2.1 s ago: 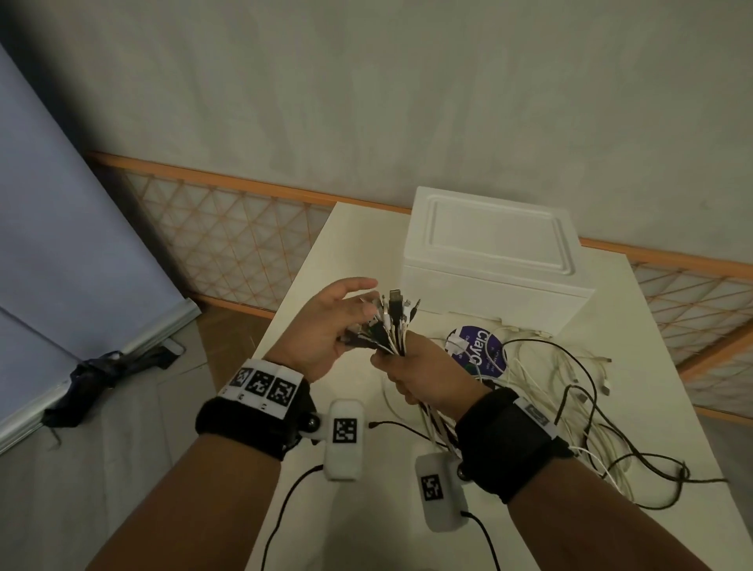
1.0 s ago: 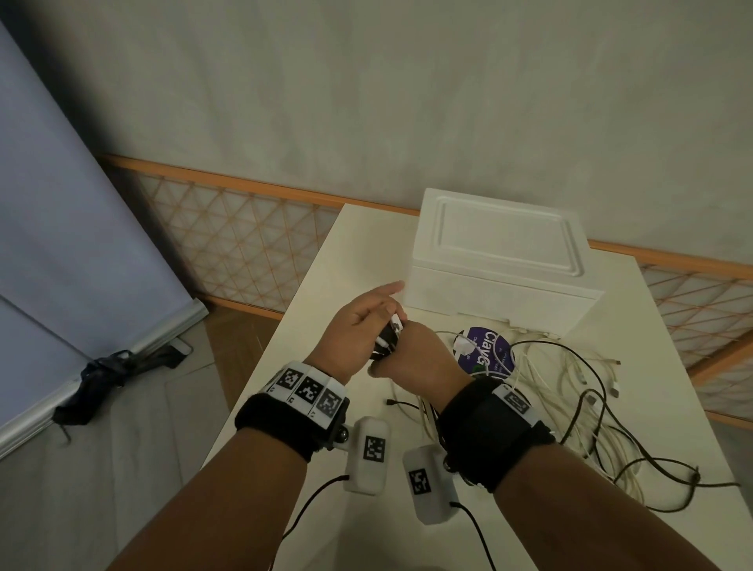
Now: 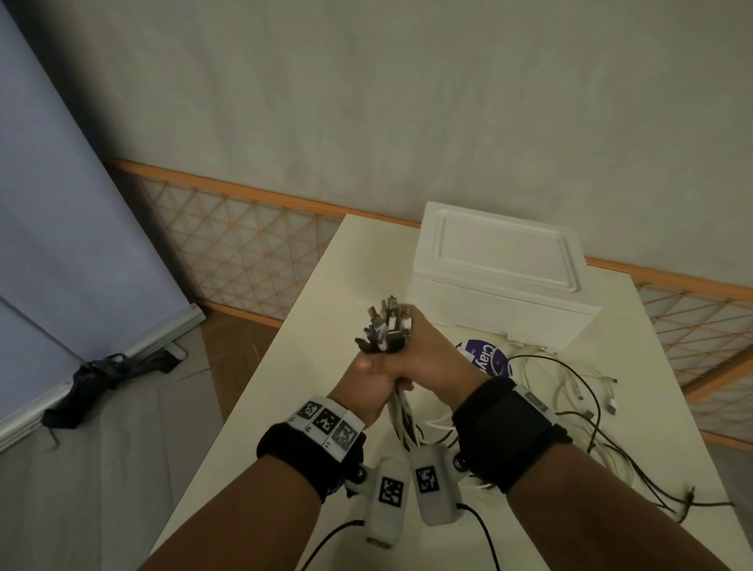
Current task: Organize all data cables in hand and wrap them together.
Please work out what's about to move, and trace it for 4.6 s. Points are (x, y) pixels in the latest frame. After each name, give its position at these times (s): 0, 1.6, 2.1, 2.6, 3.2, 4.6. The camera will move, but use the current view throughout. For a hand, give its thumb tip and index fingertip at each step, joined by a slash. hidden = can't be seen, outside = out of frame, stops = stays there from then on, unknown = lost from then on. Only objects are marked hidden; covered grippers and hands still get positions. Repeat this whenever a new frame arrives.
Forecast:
bundle of black and white data cables: (389, 336) (385, 406) (373, 372) (372, 323) (374, 339) (408, 378)
left hand: (411, 356)/(418, 346) (383, 329)/(400, 333) (391, 315)/(388, 318) (397, 324)/(396, 319) (380, 300)/(393, 308) (425, 334)/(429, 329)
right hand: (355, 356)/(375, 310) (350, 320)/(342, 314) (376, 354)/(380, 283) (370, 359)/(359, 353) (373, 352)/(375, 346) (358, 319)/(367, 296)

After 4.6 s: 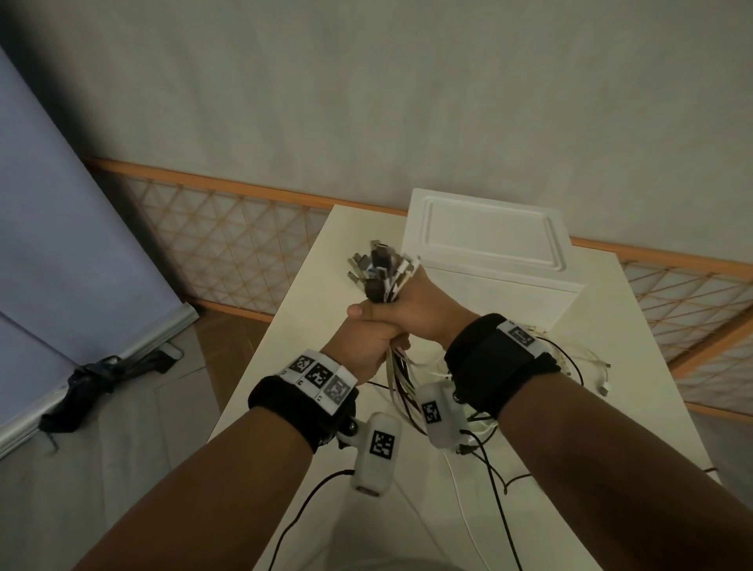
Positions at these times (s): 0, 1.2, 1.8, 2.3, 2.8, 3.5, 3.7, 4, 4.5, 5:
bundle of black and white data cables: (397, 359) (384, 331) (396, 345) (389, 310) (379, 342) (409, 339) (418, 361) (434, 373) (432, 376) (433, 381)
left hand: (412, 316)/(416, 311) (360, 271)/(394, 294) (380, 262)/(416, 263) (370, 252)/(377, 296) (285, 233)/(297, 273) (405, 280)/(398, 293) (418, 299)/(418, 306) (443, 314)/(449, 309) (438, 334)/(443, 341) (447, 321)/(452, 342)
right hand: (345, 303)/(353, 281) (403, 328)/(409, 239) (382, 319)/(393, 331) (378, 319)/(399, 337) (498, 424)/(509, 392) (421, 361)/(420, 343) (406, 317)/(421, 265) (382, 308)/(375, 286) (386, 284)/(369, 296) (380, 298)/(387, 313)

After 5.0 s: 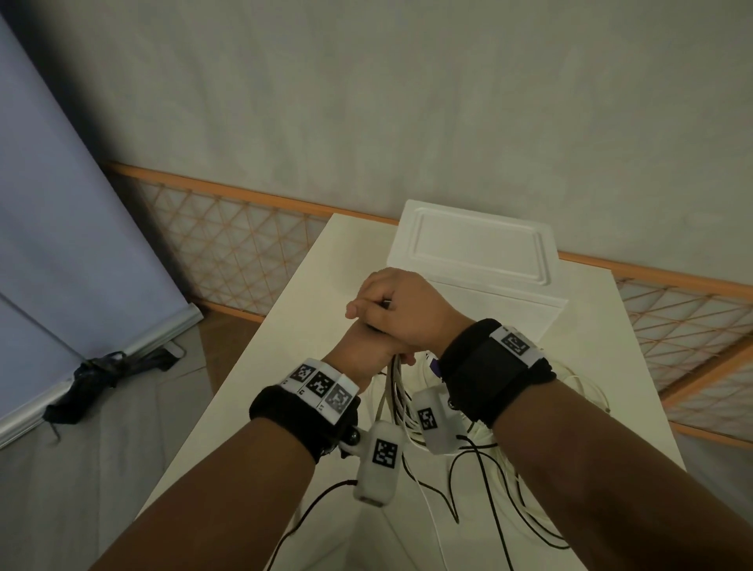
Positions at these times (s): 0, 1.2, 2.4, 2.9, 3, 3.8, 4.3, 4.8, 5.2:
bundle of black and white data cables: (395, 386) (352, 288) (347, 301) (349, 305) (347, 301) (352, 302) (344, 294) (344, 292) (350, 291)
left hand: (413, 328)/(417, 349) (378, 293)/(374, 283) (344, 270)/(355, 273) (351, 274)/(357, 280) (341, 256)/(360, 265) (354, 267)/(354, 283) (333, 251)/(348, 272) (331, 243)/(364, 263) (341, 251)/(357, 257)
right hand: (348, 303)/(356, 318) (351, 316)/(340, 294) (360, 317)/(360, 308) (356, 320)/(358, 309) (354, 318)/(358, 305) (336, 314)/(356, 290) (347, 300)/(354, 290) (352, 299)/(354, 289) (348, 303)/(354, 301)

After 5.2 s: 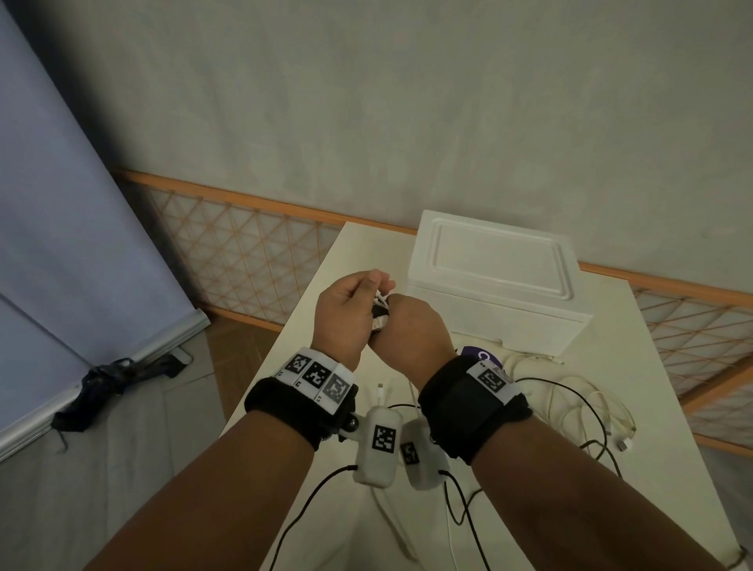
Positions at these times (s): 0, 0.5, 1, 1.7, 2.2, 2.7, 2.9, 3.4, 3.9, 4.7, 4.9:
bundle of black and white data cables: (380, 311) (370, 299) (380, 310) (407, 403) (408, 387) (407, 378) (404, 372) (394, 332) (413, 355) (429, 304) (436, 333)
left hand: (372, 271)/(389, 277) (394, 282)/(403, 289) (389, 324)/(371, 288) (388, 292)/(403, 294) (400, 367)/(398, 316) (384, 326)/(392, 312) (396, 317)/(403, 303) (338, 308)/(330, 306) (413, 363)/(415, 340) (449, 366)/(418, 386) (487, 371)/(455, 402)
right hand: (377, 323)/(382, 320) (377, 307)/(371, 309) (372, 332)/(377, 335) (365, 341)/(364, 348) (339, 317)/(351, 306) (332, 308)/(352, 291) (339, 321)/(359, 271) (403, 349)/(415, 361) (416, 371)/(424, 377) (441, 290)/(439, 285) (420, 303)/(416, 306)

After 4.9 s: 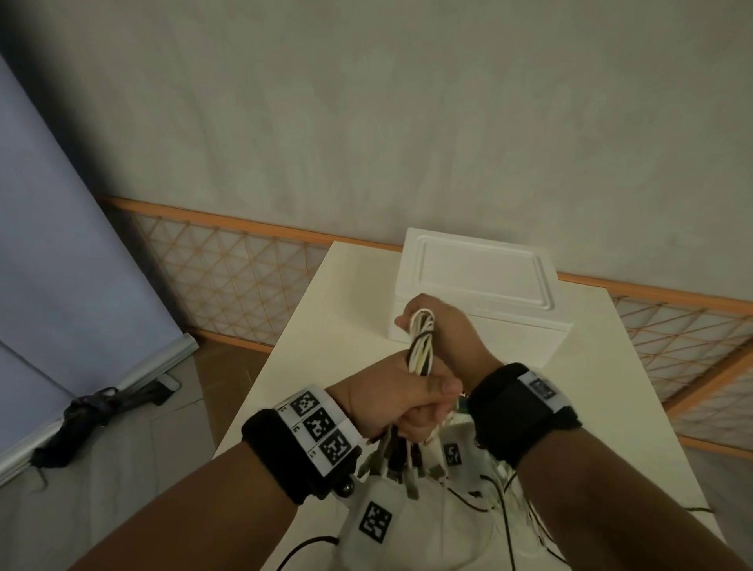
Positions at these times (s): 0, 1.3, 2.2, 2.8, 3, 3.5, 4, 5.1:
bundle of black and white data cables: (420, 347) (400, 405) (393, 354) (373, 318) (349, 315) (359, 331) (386, 319) (400, 368)
left hand: (468, 382)/(440, 413) (396, 372)/(387, 324) (352, 339)/(349, 335) (332, 305)/(326, 304) (298, 298)/(296, 300) (288, 318)/(287, 320) (336, 305)/(331, 305) (412, 385)/(389, 376)
right hand: (405, 319)/(401, 322) (432, 411)/(419, 398) (476, 406)/(469, 388) (463, 389)/(461, 399) (484, 417)/(499, 407) (559, 423)/(573, 425) (411, 408)/(408, 401) (419, 364)/(424, 363)

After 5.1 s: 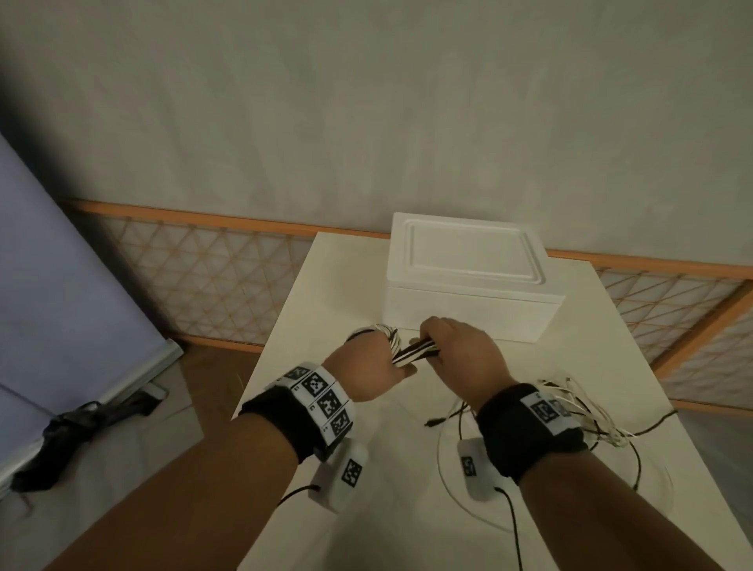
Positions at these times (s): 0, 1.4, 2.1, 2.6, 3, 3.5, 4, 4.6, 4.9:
bundle of black and white data cables: (402, 351) (407, 350) (391, 351) (386, 336) (369, 341) (385, 361) (412, 367) (347, 362) (338, 356)
left hand: (415, 367)/(392, 360) (453, 364)/(474, 341) (421, 341)/(447, 322) (414, 349)/(431, 317) (384, 333)/(383, 312) (402, 405)/(391, 381) (416, 404)/(411, 396) (313, 365)/(316, 360) (297, 360)/(301, 350)
right hand: (422, 345)/(426, 344) (412, 314)/(383, 302) (396, 393)/(402, 399) (403, 386)/(406, 388) (416, 389)/(410, 384) (409, 366)/(425, 367) (413, 357)/(413, 352) (515, 418)/(507, 415) (544, 407)/(538, 404)

